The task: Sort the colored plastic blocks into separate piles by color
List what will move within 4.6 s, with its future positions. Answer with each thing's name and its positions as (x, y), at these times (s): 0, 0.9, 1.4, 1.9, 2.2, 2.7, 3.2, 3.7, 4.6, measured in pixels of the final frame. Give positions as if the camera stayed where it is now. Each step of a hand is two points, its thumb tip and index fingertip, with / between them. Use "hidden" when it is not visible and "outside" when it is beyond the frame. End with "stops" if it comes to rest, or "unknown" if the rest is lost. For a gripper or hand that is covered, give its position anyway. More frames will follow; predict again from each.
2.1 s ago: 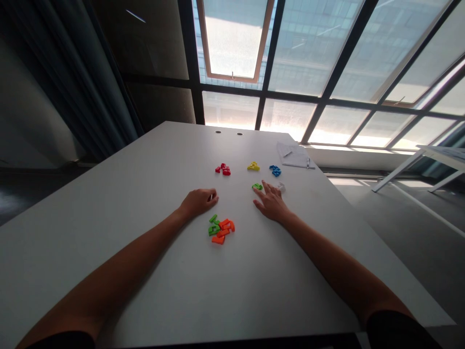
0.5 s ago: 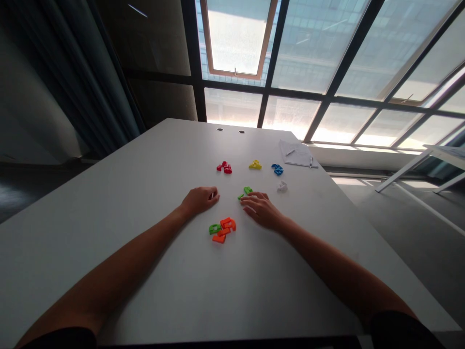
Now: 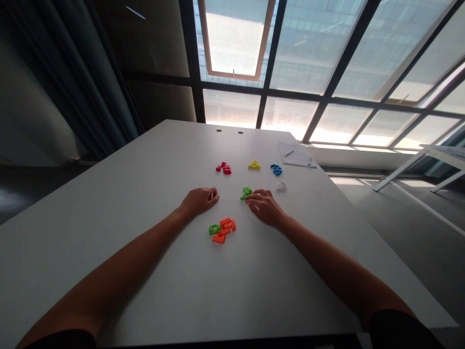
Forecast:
small green plastic blocks: (214, 229) (214, 229) (214, 229) (223, 211) (245, 204) (251, 184) (251, 179) (249, 180) (256, 183)
right hand: (249, 204)/(244, 203) (251, 204)/(245, 202) (244, 212)/(236, 207) (228, 229)/(221, 213) (249, 207)/(245, 208) (261, 196)/(254, 187) (257, 185)/(250, 180) (255, 185)/(247, 180) (259, 182)/(254, 180)

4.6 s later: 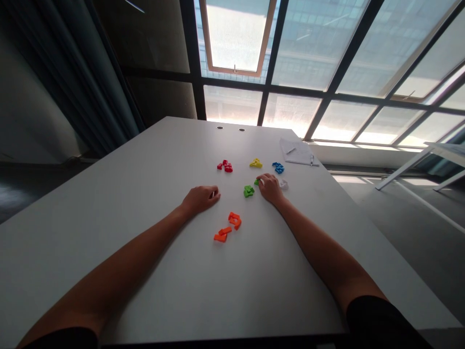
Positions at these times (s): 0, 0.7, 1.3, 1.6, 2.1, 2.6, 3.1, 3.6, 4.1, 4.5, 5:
green plastic block pile: (248, 191) (248, 191) (248, 191) (248, 191) (248, 191) (248, 191) (248, 191) (248, 191) (243, 194) (231, 190) (217, 185)
orange plastic blocks: (233, 217) (233, 217) (233, 217) (231, 215) (223, 193) (224, 189) (243, 201) (261, 185) (251, 192) (238, 188) (230, 183)
right hand: (260, 181)/(256, 179) (258, 187)/(252, 187) (241, 203)/(236, 205) (234, 213)/(228, 218) (230, 204)/(222, 198) (231, 203)/(223, 199) (256, 208)/(248, 211) (266, 192)/(259, 188) (252, 200)/(249, 193) (237, 196)/(236, 187) (230, 188)/(228, 180)

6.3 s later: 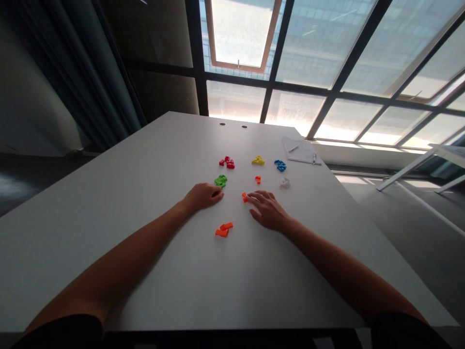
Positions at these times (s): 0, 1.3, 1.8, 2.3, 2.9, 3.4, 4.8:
orange plastic block: (246, 197) (256, 183) hidden hidden hidden hidden hidden
orange plastic block: (227, 226) (227, 226) (239, 196) (253, 179) hidden hidden hidden
orange plastic block: (222, 233) (222, 233) (222, 233) (222, 233) (222, 233) (224, 226) (257, 182)
right hand: (251, 210)/(244, 198) (237, 230)/(229, 221) (241, 208)/(237, 198) (244, 188)/(250, 178) (250, 186)/(250, 179) (226, 227)/(222, 227) (264, 182)/(257, 182)

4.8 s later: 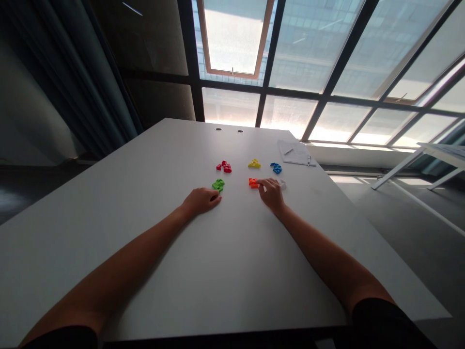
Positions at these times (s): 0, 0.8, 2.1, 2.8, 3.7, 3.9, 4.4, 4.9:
blue plastic blocks: (276, 168) (276, 168) (276, 168) (276, 168) (276, 168) (274, 163) (259, 163) (253, 166)
left hand: (220, 197)/(212, 203) (226, 221)/(226, 215) (227, 229)/(230, 206) (241, 208)/(242, 207) (299, 190)/(295, 172) (293, 183)/(284, 171) (267, 169)/(264, 159) unknown
right hand: (260, 185)/(254, 185) (254, 220)/(249, 200) (242, 231)/(242, 205) (242, 230)/(241, 206) (241, 231)/(238, 207) (240, 232)/(237, 206) (242, 228)/(240, 207) (265, 183)/(273, 170)

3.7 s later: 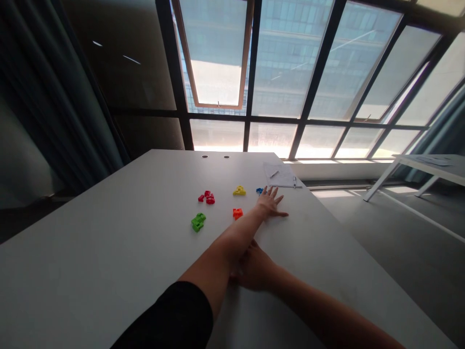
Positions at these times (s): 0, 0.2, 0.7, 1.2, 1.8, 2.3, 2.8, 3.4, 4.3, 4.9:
red plastic blocks: (207, 198) (207, 198) (207, 198) (207, 198) (209, 208) (195, 208) (171, 215) (161, 217) (148, 220) (146, 222)
yellow plastic blocks: (239, 191) (239, 191) hidden hidden (224, 203) (198, 204) (175, 206) (178, 206) (166, 204) (157, 213)
blue plastic blocks: (259, 191) (259, 191) (244, 192) (238, 194) (231, 198) (211, 199) (192, 205) (193, 204) (179, 202) (171, 208)
green plastic block pile: (198, 222) (198, 222) (198, 222) (198, 222) (194, 226) (189, 226) (167, 239) (160, 237) (151, 235) (141, 246)
orange plastic blocks: (238, 213) (238, 213) (238, 213) (238, 213) (238, 213) (208, 221) (180, 227) (184, 222) (168, 227) (157, 230)
left hand: (289, 216)/(283, 196) (281, 209)/(272, 195) (253, 197)/(250, 185) unknown
right hand: (224, 279)/(222, 246) (223, 280)/(221, 245) (225, 275)/(224, 245) (252, 212)/(260, 197) (230, 198)/(231, 193) (201, 202)/(204, 200) (208, 194)/(205, 195) (248, 214)/(243, 216) (242, 220)/(241, 220) (242, 221)/(241, 221)

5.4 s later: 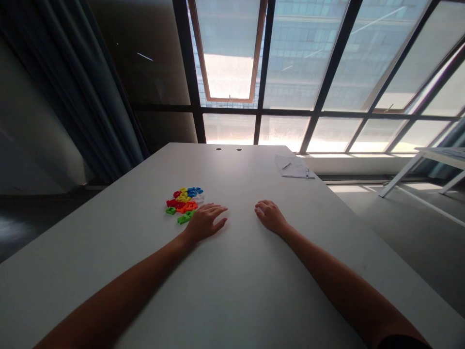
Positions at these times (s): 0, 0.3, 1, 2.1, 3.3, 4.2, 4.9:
red plastic blocks: (175, 202) (175, 202) (175, 202) (175, 202) hidden (171, 203) (218, 216)
yellow plastic blocks: (184, 195) (184, 195) (184, 195) (184, 195) hidden (189, 190) (238, 210)
blue plastic blocks: (195, 192) (195, 192) (195, 192) (195, 192) (196, 191) (199, 194) (246, 216)
white plastic blocks: (199, 200) (199, 200) (199, 200) (199, 200) (200, 200) (203, 199) (249, 228)
orange plastic blocks: (188, 207) (188, 207) (188, 207) (188, 207) (193, 207) (199, 209) (233, 246)
left hand: (226, 219)/(228, 211) (225, 219)/(226, 209) (222, 219)/(223, 210) (235, 230)/(233, 209) (200, 194)/(194, 186) (208, 200)/(204, 190) (252, 236)/(254, 216)
right hand: (257, 209)/(255, 208) (257, 211)/(254, 211) (257, 210)/(254, 212) (249, 227)/(252, 208) (258, 215)/(254, 209) (258, 217)/(254, 212) (260, 210)/(256, 208)

